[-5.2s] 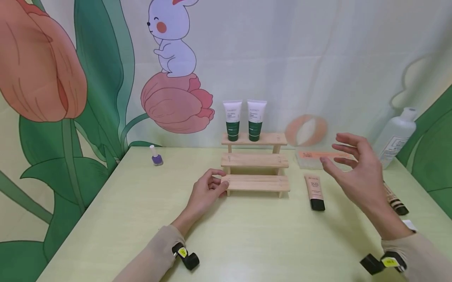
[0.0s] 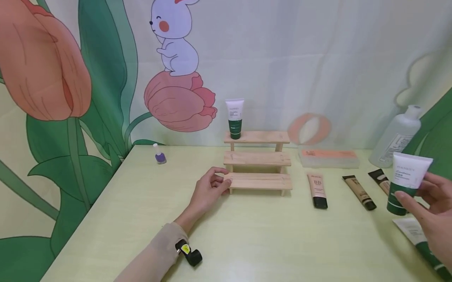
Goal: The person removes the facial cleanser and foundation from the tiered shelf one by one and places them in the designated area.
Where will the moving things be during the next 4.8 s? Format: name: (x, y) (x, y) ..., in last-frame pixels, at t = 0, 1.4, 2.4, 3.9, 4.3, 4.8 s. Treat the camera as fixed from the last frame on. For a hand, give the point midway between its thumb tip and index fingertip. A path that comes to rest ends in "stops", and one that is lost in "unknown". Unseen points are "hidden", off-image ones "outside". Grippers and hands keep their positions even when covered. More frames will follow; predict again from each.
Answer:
white and green facial cleanser tube: (405, 183) (381, 234) stops
right hand: (391, 177) (371, 219) (380, 213) (285, 121) (261, 115) (243, 114)

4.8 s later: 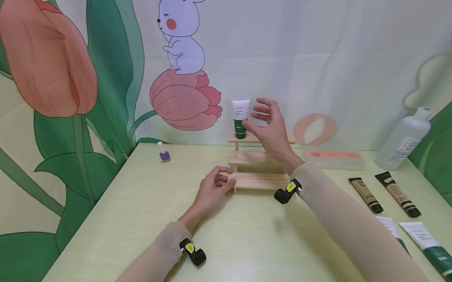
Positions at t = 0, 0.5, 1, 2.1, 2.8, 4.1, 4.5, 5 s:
white and green facial cleanser tube: (240, 118) (240, 118) (243, 118) (288, 109) (320, 116) (347, 200) (346, 219) (343, 234)
right hand: (249, 113) (241, 119) (243, 119) (284, 110) (312, 117) (337, 193) (336, 208) (334, 220)

